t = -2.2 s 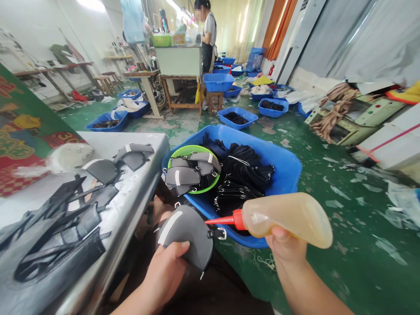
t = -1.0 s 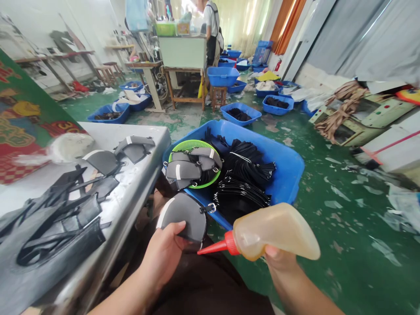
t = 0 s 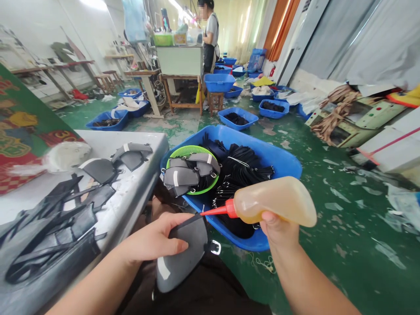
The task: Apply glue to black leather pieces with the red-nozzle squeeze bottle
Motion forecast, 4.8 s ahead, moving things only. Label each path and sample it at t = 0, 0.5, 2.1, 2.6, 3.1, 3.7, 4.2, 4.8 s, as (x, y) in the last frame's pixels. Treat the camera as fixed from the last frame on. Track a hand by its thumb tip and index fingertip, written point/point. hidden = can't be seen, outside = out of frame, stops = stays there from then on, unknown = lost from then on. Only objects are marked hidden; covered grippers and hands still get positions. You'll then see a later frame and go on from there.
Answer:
red-nozzle glue squeeze bottle: (272, 202) (274, 205) (278, 190) (270, 188) (263, 186) (305, 193) (314, 195) (298, 217)
black leather piece with buckle: (184, 254) (185, 244) (174, 216) (92, 175) (99, 171) stops
black leather piece with buckle: hidden hidden hidden hidden hidden hidden (235, 216) (195, 226)
left hand: (189, 247)/(206, 231) (192, 237)/(205, 217) (165, 199)/(168, 191) (56, 166)/(63, 167) (74, 181)/(79, 181) (244, 216)/(245, 200) (233, 210)/(222, 211) (192, 224)/(189, 205)
right hand: (262, 212)/(258, 196) (266, 213)/(260, 200) (280, 190)/(264, 185) unknown

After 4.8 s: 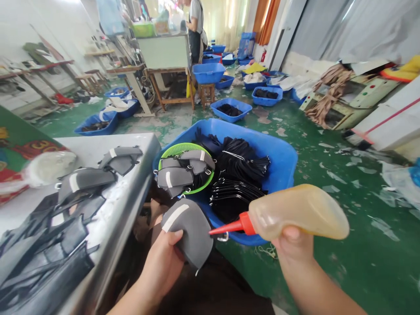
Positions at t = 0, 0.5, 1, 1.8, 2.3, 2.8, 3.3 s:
red-nozzle glue squeeze bottle: (294, 214) (285, 215) (280, 210) (281, 212) (279, 223) (285, 216) (292, 207)
black leather piece with buckle: (189, 231) (183, 233) (185, 232) (182, 230) (179, 225) (175, 212) (174, 247)
left hand: (184, 230)/(182, 209) (175, 232)/(176, 212) (177, 233)/(179, 211) (175, 229)/(175, 205) (174, 226)/(179, 208) (159, 207)/(176, 197) (184, 224)/(181, 223)
right hand: (285, 227)/(280, 208) (278, 229)/(270, 209) (272, 219)/(268, 203) (275, 221)/(272, 203) (274, 233)/(267, 214) unknown

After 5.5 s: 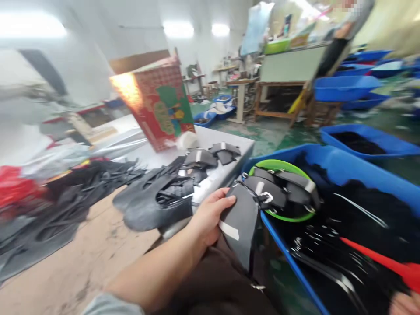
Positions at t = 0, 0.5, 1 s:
black leather piece with buckle: (240, 223) (92, 237) hidden
left hand: (236, 198)/(233, 196) (86, 211)/(88, 216) unknown

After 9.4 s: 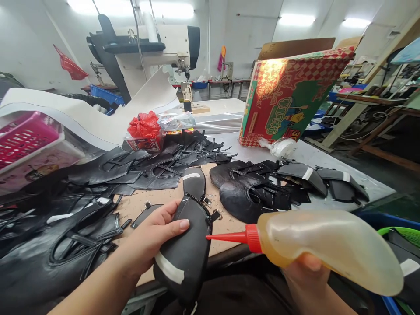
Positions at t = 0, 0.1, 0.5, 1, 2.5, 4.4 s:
red-nozzle glue squeeze bottle: (321, 239) (321, 242) (338, 194) (354, 201) (294, 232) (317, 241)
black leather piece with buckle: (185, 252) (184, 251) (209, 214) (227, 178) stops
black leather piece with buckle: (147, 215) (147, 215) (147, 215) (147, 215) (184, 237) (183, 236)
left hand: (195, 223)/(198, 205) (194, 222)/(197, 206) (206, 185)/(206, 180) (212, 168)/(206, 157) (195, 243)/(191, 222) (166, 220)/(179, 216)

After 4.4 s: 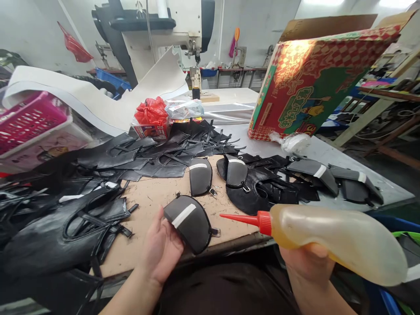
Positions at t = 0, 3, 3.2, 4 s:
red-nozzle glue squeeze bottle: (331, 238) hidden (363, 224) outside
black leather piece with buckle: (190, 223) (186, 227) (169, 213) (243, 164)
left hand: (172, 206)/(184, 203) (188, 196)/(190, 189) (167, 188)/(169, 180) (237, 156)/(236, 147)

